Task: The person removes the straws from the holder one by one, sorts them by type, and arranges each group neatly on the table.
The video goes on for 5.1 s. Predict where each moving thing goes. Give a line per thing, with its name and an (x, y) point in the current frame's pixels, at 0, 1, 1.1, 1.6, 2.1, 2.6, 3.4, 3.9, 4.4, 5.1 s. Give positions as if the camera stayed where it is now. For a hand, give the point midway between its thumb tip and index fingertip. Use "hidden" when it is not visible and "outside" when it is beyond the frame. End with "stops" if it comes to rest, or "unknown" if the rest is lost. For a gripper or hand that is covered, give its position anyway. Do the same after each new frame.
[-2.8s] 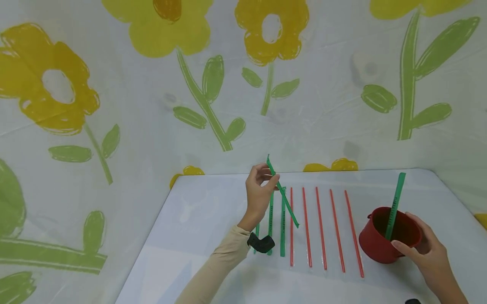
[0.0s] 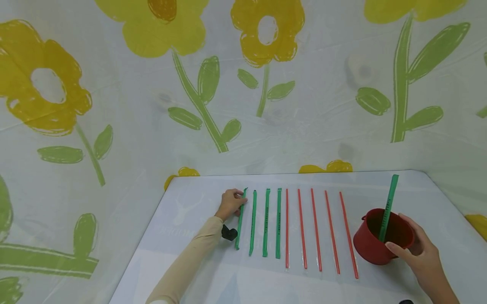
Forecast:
green wrapped straw: (387, 213) (387, 213) (387, 213) (387, 213) (387, 213) (387, 213) (387, 213) (381, 205) (372, 186) (312, 189)
left hand: (244, 198) (245, 190) (248, 188) (267, 185) (301, 189) (340, 191) (387, 197) (384, 189) (371, 167) (313, 169)

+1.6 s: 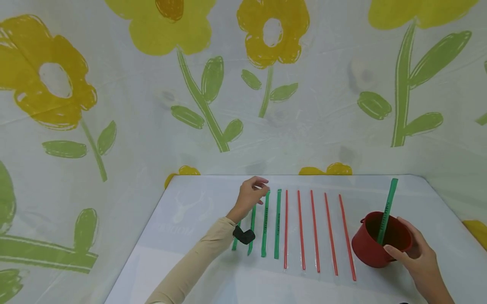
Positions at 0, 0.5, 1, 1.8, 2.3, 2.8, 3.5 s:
green wrapped straw: (386, 215) (386, 215) (386, 215) (386, 215) (381, 208) (372, 188) (313, 190)
left hand: (268, 186) (301, 189) (340, 192) (387, 199) (384, 192) (372, 170) (315, 170)

